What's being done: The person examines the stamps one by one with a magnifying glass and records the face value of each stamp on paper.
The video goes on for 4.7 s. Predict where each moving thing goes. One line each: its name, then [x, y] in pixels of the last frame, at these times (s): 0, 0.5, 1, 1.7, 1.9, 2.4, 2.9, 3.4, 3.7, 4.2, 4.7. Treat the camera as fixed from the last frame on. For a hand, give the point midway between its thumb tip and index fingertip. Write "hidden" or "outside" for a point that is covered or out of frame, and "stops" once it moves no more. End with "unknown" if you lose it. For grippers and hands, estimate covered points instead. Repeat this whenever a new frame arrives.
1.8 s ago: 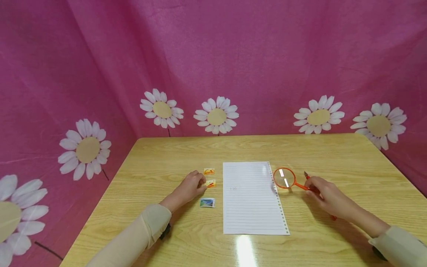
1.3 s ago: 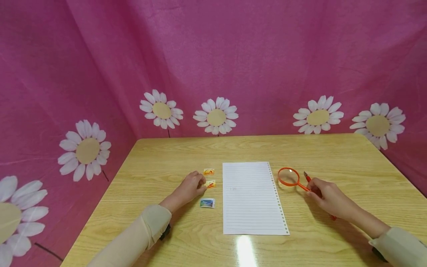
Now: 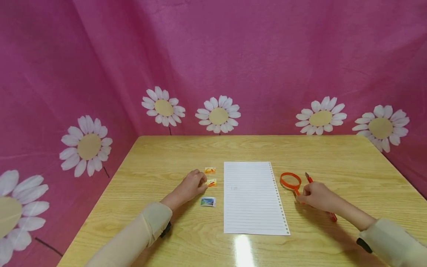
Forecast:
red pen: [310, 179] [310, 179] [310, 179] [310, 179] [310, 179] [321, 198] [325, 200] [320, 198] [323, 200] [332, 163] [335, 182]
left hand: [210, 182] [210, 183] [217, 190] [230, 220] stops
right hand: [300, 198] [297, 203] [300, 193] [306, 182] [308, 180] [308, 177] [308, 178] [314, 179] [316, 181] [313, 175] [306, 181]

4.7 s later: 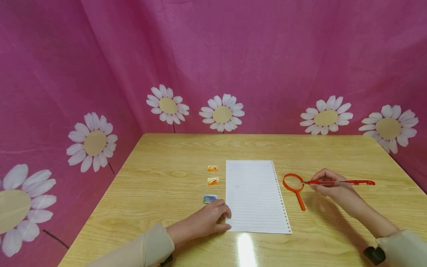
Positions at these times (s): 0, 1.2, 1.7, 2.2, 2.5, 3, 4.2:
red pen: [339, 182] [289, 182] [271, 178] [264, 177] [263, 176] stops
right hand: [309, 181] [274, 183] [261, 182] [256, 181] stops

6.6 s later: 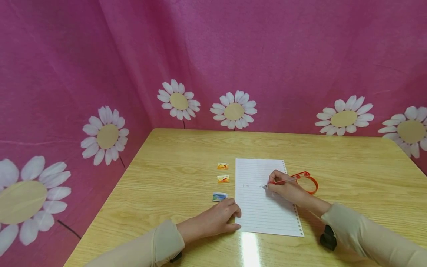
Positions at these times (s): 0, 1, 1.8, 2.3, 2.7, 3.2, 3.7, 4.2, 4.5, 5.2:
red pen: [287, 179] [289, 180] [297, 182] [312, 184] [327, 187] [347, 190] [362, 192] [371, 194] [370, 192] [369, 200]
right hand: [269, 183] [269, 181] [274, 180] [286, 179] [298, 180] [313, 182] [327, 183] [335, 183] [333, 180] [339, 180]

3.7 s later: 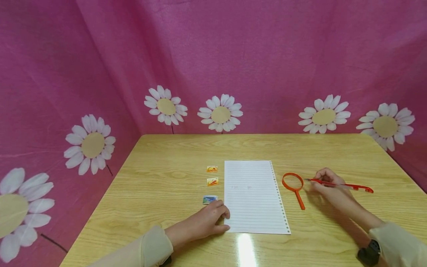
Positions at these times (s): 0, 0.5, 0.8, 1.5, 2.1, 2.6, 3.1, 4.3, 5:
red pen: [339, 185] [347, 186] [346, 184] [344, 191] [332, 196] [320, 195] [313, 181] stops
right hand: [311, 179] [318, 178] [316, 175] [321, 175] [323, 173] [310, 174] [309, 176] [301, 185] [299, 198]

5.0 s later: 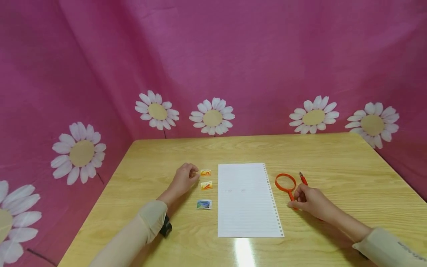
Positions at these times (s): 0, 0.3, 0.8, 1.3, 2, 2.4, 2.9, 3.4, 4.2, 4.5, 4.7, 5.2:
orange magnifying glass: [288, 186] [288, 186] [288, 186] [288, 184] [282, 176] [279, 176] [276, 177] [267, 176] [250, 175] [245, 174] [242, 174] [233, 174]
right hand: [291, 198] [292, 198] [292, 199] [293, 198] [293, 187] [292, 186] [288, 185] [281, 183] [265, 180] [260, 179] [257, 179] [248, 178]

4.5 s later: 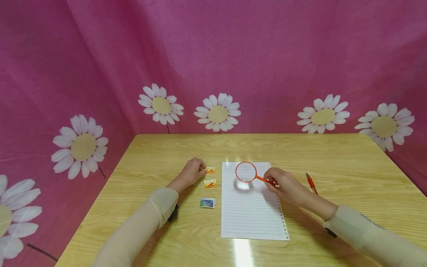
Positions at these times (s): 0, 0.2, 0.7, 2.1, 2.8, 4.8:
orange magnifying glass: [250, 174] [247, 173] [238, 173] [221, 173] [220, 174] hidden
right hand: [266, 179] [263, 179] [254, 178] [238, 177] [237, 178] unknown

